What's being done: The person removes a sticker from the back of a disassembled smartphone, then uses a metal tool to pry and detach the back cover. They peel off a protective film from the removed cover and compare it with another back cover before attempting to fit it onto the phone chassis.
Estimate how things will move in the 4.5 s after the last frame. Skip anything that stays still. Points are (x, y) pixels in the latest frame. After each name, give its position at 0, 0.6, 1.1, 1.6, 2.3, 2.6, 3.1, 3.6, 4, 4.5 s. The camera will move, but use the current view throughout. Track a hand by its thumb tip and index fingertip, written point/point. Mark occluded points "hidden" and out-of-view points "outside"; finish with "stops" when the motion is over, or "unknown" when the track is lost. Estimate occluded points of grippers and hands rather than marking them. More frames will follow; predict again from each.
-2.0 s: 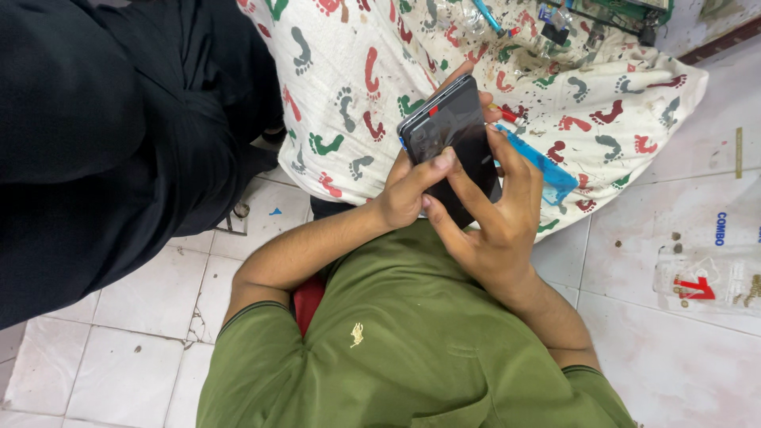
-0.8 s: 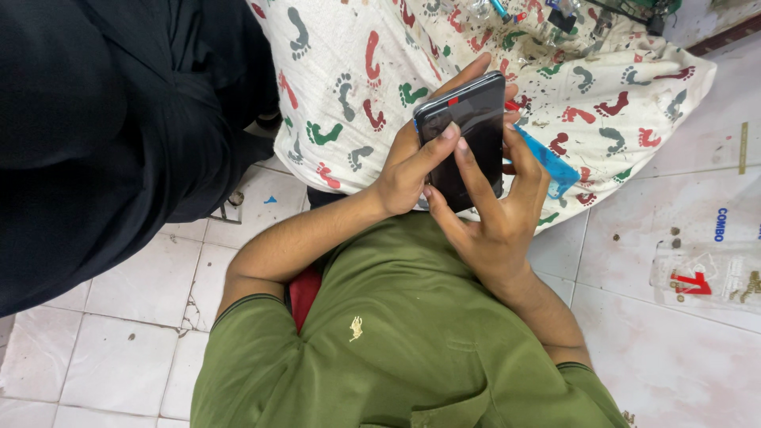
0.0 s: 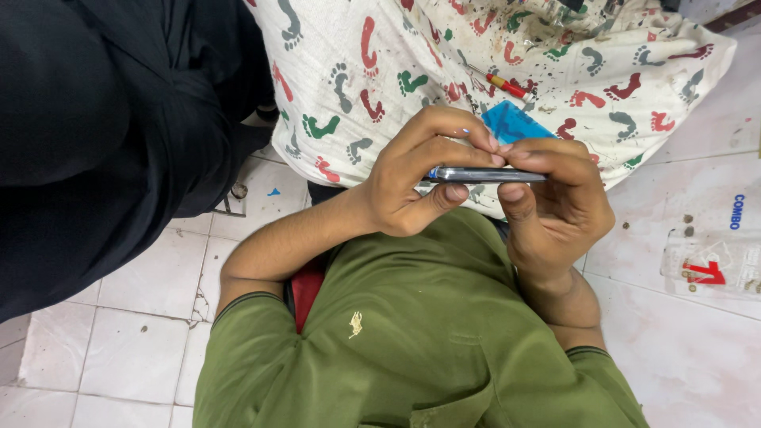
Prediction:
smartphone chassis with exposed internals: (485, 172) (475, 169) (477, 169) (472, 164) (460, 150) (453, 146) (438, 143) (442, 175) (446, 182) (457, 185)
black phone back cover: (485, 180) (475, 177) (477, 178) (470, 183) (466, 148) (462, 143) (544, 162) (514, 190) (515, 195) (549, 197)
left hand: (469, 193)/(491, 159) (468, 193)/(490, 156) (466, 193)/(487, 155) (463, 173)/(477, 148) (417, 91)/(462, 85) (407, 88)/(449, 66) (380, 73)/(448, 64) (404, 95)/(464, 111) (417, 111)/(475, 126) (432, 161)/(466, 110)
right hand: (510, 186)/(527, 162) (492, 173)/(526, 163) (496, 177)/(534, 168) (489, 173)/(527, 159) (433, 182)/(474, 117) (431, 183)/(459, 118) (583, 195)/(554, 126) (586, 199)/(518, 140) (587, 204)/(515, 149) (622, 217)/(547, 158)

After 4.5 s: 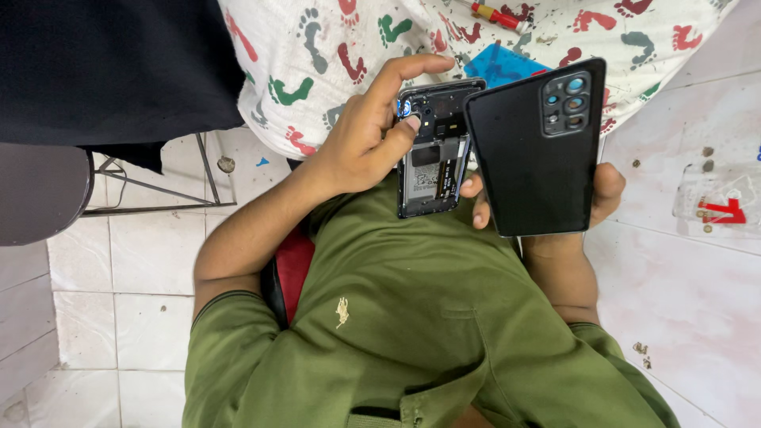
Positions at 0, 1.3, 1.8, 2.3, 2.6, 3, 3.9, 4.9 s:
black phone back cover: (537, 151) (529, 146) (522, 148) (547, 119) (527, 95) (496, 97) (478, 95) (507, 106)
left hand: (405, 123)/(436, 59) (390, 125)/(436, 60) (389, 129)/(441, 73) (389, 132)/(442, 76) (391, 130)/(439, 73) (384, 125)/(417, 62) (396, 135)/(373, 101) (403, 103)/(435, 77)
right hand: (619, 167)/(533, 105) (597, 168)/(535, 89) (584, 172)/(523, 111) (552, 181)/(576, 96) (540, 142)/(552, 49) (508, 155)/(526, 54) (491, 152)/(509, 51) (512, 166)/(542, 64)

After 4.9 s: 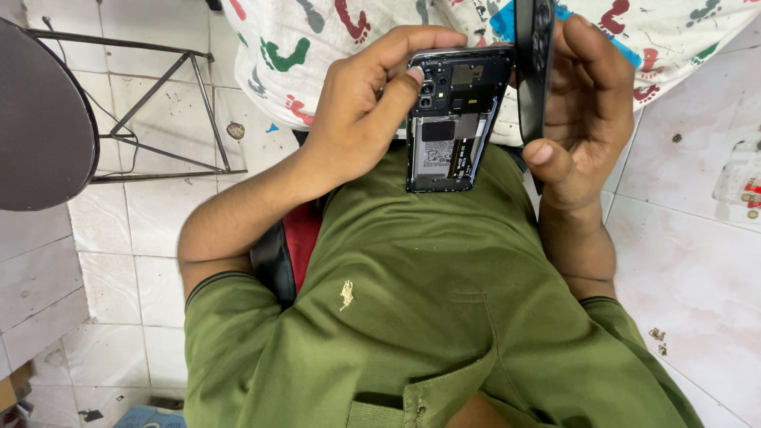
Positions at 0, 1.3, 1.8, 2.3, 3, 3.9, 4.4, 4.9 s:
smartphone chassis with exposed internals: (453, 120) (461, 134) (460, 136) (459, 136) (454, 134) (455, 129) stops
black phone back cover: (534, 77) (535, 94) (535, 96) (534, 96) (513, 94) stops
left hand: (413, 72)/(451, 41) (413, 97)/(462, 47) (411, 115)/(460, 52) (415, 107)/(453, 55) (420, 101)/(448, 65) (401, 105)/(433, 36) (404, 100)/(422, 38) (391, 107)/(437, 37)
right hand: (535, 149)/(581, 25) (520, 179)/(581, 67) (516, 183)/(582, 70) (515, 183)/(579, 69) (496, 182)/(561, 72) (485, 177)/(560, 73) stops

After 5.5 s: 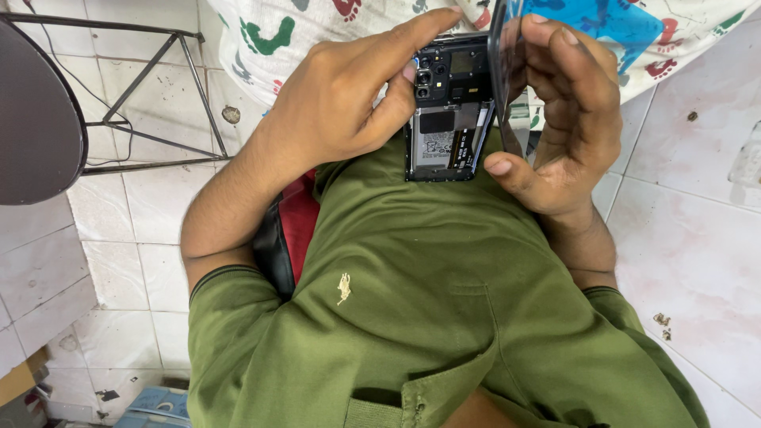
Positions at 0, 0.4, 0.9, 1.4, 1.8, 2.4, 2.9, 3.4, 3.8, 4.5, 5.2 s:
smartphone chassis with exposed internals: (453, 108) (453, 108) (453, 116) (430, 103) (420, 96) (399, 101) (432, 80) (440, 82) (445, 70) (493, 118) (487, 148)
black phone back cover: (508, 74) (506, 74) (505, 84) (488, 83) (482, 83) (436, 91) (440, 82) (446, 86) (451, 86) (494, 132) (491, 156)
left hand: (393, 75)/(435, 17) (399, 72)/(433, 31) (422, 81)/(447, 42) (397, 53)/outside (389, 47)/(406, 17) (349, 19)/(401, 10) (350, 21)/(404, 12) (407, 64)/(408, 18) (414, 77)/(422, 37) (450, 149)/(466, 111) (463, 166)/(477, 130)
right hand: (486, 160)/(562, 40) (481, 164)/(561, 43) (479, 176)/(567, 60) (442, 134)/(475, 83) (439, 135)/(474, 69) (408, 144)/(417, 93) (408, 128)/(411, 80) (410, 131)/(419, 84) (434, 134)/(464, 97) (478, 144)/(567, 111) (485, 162)/(524, 128)

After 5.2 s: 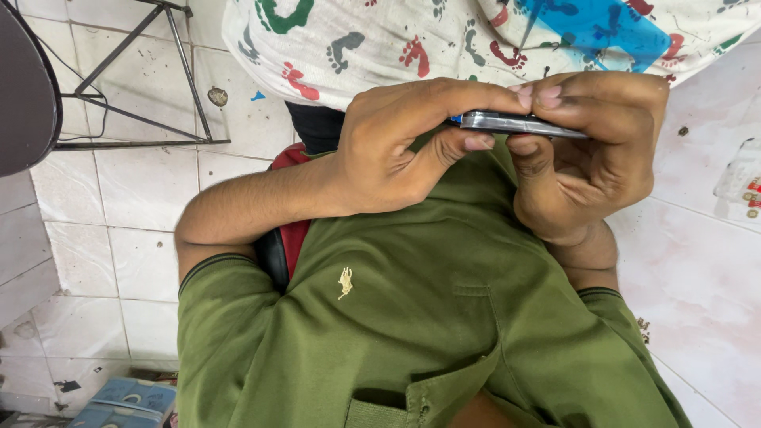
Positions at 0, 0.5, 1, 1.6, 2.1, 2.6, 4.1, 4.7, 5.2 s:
smartphone chassis with exposed internals: (517, 121) (524, 118) (524, 94) (520, 82) (512, 83) (489, 66) (447, 73) (447, 57) (452, 61)
black phone back cover: (521, 131) (527, 126) (524, 102) (519, 94) (510, 97) (493, 83) (455, 138) (452, 148) (447, 153)
left hand: (490, 141)/(511, 99) (498, 144)/(519, 97) (486, 112)/(499, 77) (481, 101)/(505, 60) (482, 104)/(497, 57) (486, 86)/(488, 44) (438, 12)/(486, 63) (422, 8)/(478, 38) (420, 18)/(482, 42)
right hand: (512, 138)/(555, 102) (515, 134)/(568, 101) (557, 124)/(599, 72) (539, 99)/(565, 54) (529, 98)/(557, 59) (512, 66)/(543, 34) (499, 118)/(549, 97) (535, 196)/(553, 190) (531, 194)/(553, 193)

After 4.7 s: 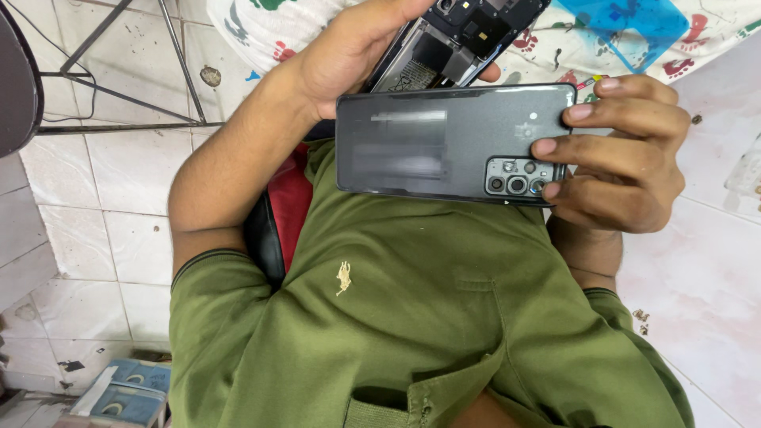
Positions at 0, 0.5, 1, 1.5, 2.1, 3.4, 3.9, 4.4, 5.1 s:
smartphone chassis with exposed internals: (452, 45) (458, 50) (475, 48) (473, 47) (478, 52) (484, 94) (458, 126) (393, 113) (400, 162)
black phone back cover: (454, 144) (449, 149) (449, 153) (454, 136) (469, 138) (492, 167) (471, 177) (458, 148) (518, 147)
left hand: outside/(486, 25) (425, 3)/(490, 30) (458, 55)/(493, 21) (451, 80)/(484, 31) (459, 49)/(488, 24) (459, 116)/(483, 76) (454, 159)/(471, 106) (423, 129)/(406, 102) (432, 182)/(413, 144)
right hand: (539, 198)/(557, 190) (534, 195)/(557, 193) (554, 181)/(573, 187) (541, 157)/(577, 164) (558, 151)/(594, 161) (572, 170)/(607, 175) (546, 171)/(563, 186) (539, 152)/(547, 145) (517, 153)/(541, 151)

